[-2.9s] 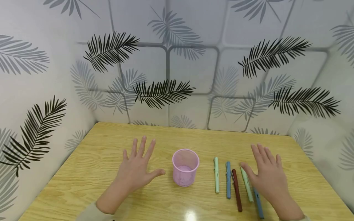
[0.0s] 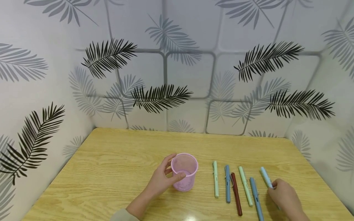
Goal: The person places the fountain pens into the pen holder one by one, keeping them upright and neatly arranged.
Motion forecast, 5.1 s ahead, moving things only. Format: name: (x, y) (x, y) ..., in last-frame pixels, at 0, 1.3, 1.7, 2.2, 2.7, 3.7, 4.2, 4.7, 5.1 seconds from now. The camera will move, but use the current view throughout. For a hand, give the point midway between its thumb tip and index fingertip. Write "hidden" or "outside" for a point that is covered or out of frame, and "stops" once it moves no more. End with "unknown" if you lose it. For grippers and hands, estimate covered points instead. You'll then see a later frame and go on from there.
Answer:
light blue fountain pen: (270, 185) (258, 172) (250, 167) (238, 162) (227, 159) (206, 149) (196, 148) (184, 154) (181, 166)
right hand: (265, 183) (251, 166) (243, 162) (233, 158) (223, 156) (203, 148) (194, 147) (185, 154) (185, 157)

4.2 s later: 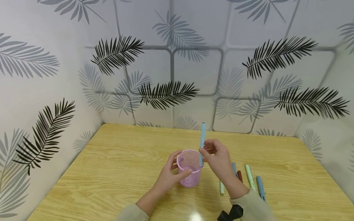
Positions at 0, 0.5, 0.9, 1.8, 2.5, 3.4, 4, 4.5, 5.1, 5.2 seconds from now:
light blue fountain pen: (202, 145) (190, 151) (186, 162) stops
right hand: (200, 143) (191, 151) (191, 154) (203, 153) (215, 157) (227, 162) (241, 165) (253, 169) (259, 177) (259, 178)

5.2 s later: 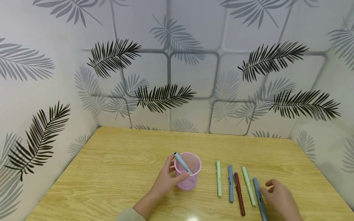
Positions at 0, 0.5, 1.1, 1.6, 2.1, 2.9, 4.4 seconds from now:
dark blue fountain pen: (260, 200) (260, 200) (259, 199) (260, 198) (262, 196) (260, 188) (244, 164)
right hand: (255, 180) (255, 183) (252, 184) (252, 183) (254, 180) (254, 173) (242, 154)

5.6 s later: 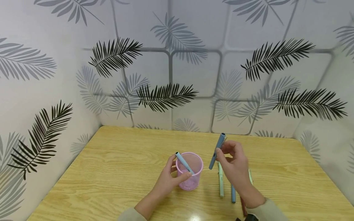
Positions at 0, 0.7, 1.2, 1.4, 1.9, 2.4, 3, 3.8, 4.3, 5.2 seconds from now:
dark blue fountain pen: (217, 151) (206, 150) (200, 148) (199, 151) (196, 160) (187, 166) stops
right hand: (217, 145) (208, 141) (203, 141) (201, 144) (198, 152) (200, 155) (205, 155) (215, 159) (224, 163) (239, 168)

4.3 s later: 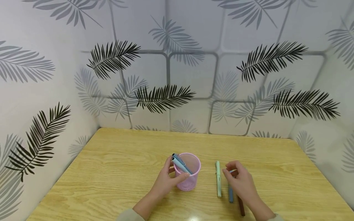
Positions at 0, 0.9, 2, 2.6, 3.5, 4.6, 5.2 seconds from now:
light green fountain pen: (248, 185) (248, 185) (248, 185) (249, 185) (249, 182) (246, 174) (237, 166)
right hand: (221, 163) (237, 168) (243, 178) (244, 179) (245, 176) (242, 167) (232, 160)

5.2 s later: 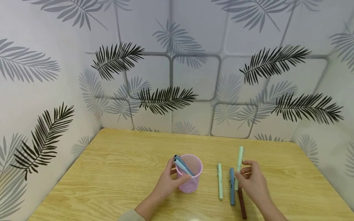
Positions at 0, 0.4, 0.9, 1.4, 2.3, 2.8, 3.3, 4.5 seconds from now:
light green fountain pen: (239, 168) (233, 161) (222, 157) (214, 151) (201, 149) (196, 159) (192, 167) (192, 167)
right hand: (234, 162) (228, 158) (219, 155) (212, 149) (200, 147) (201, 151) (203, 152) (217, 157)

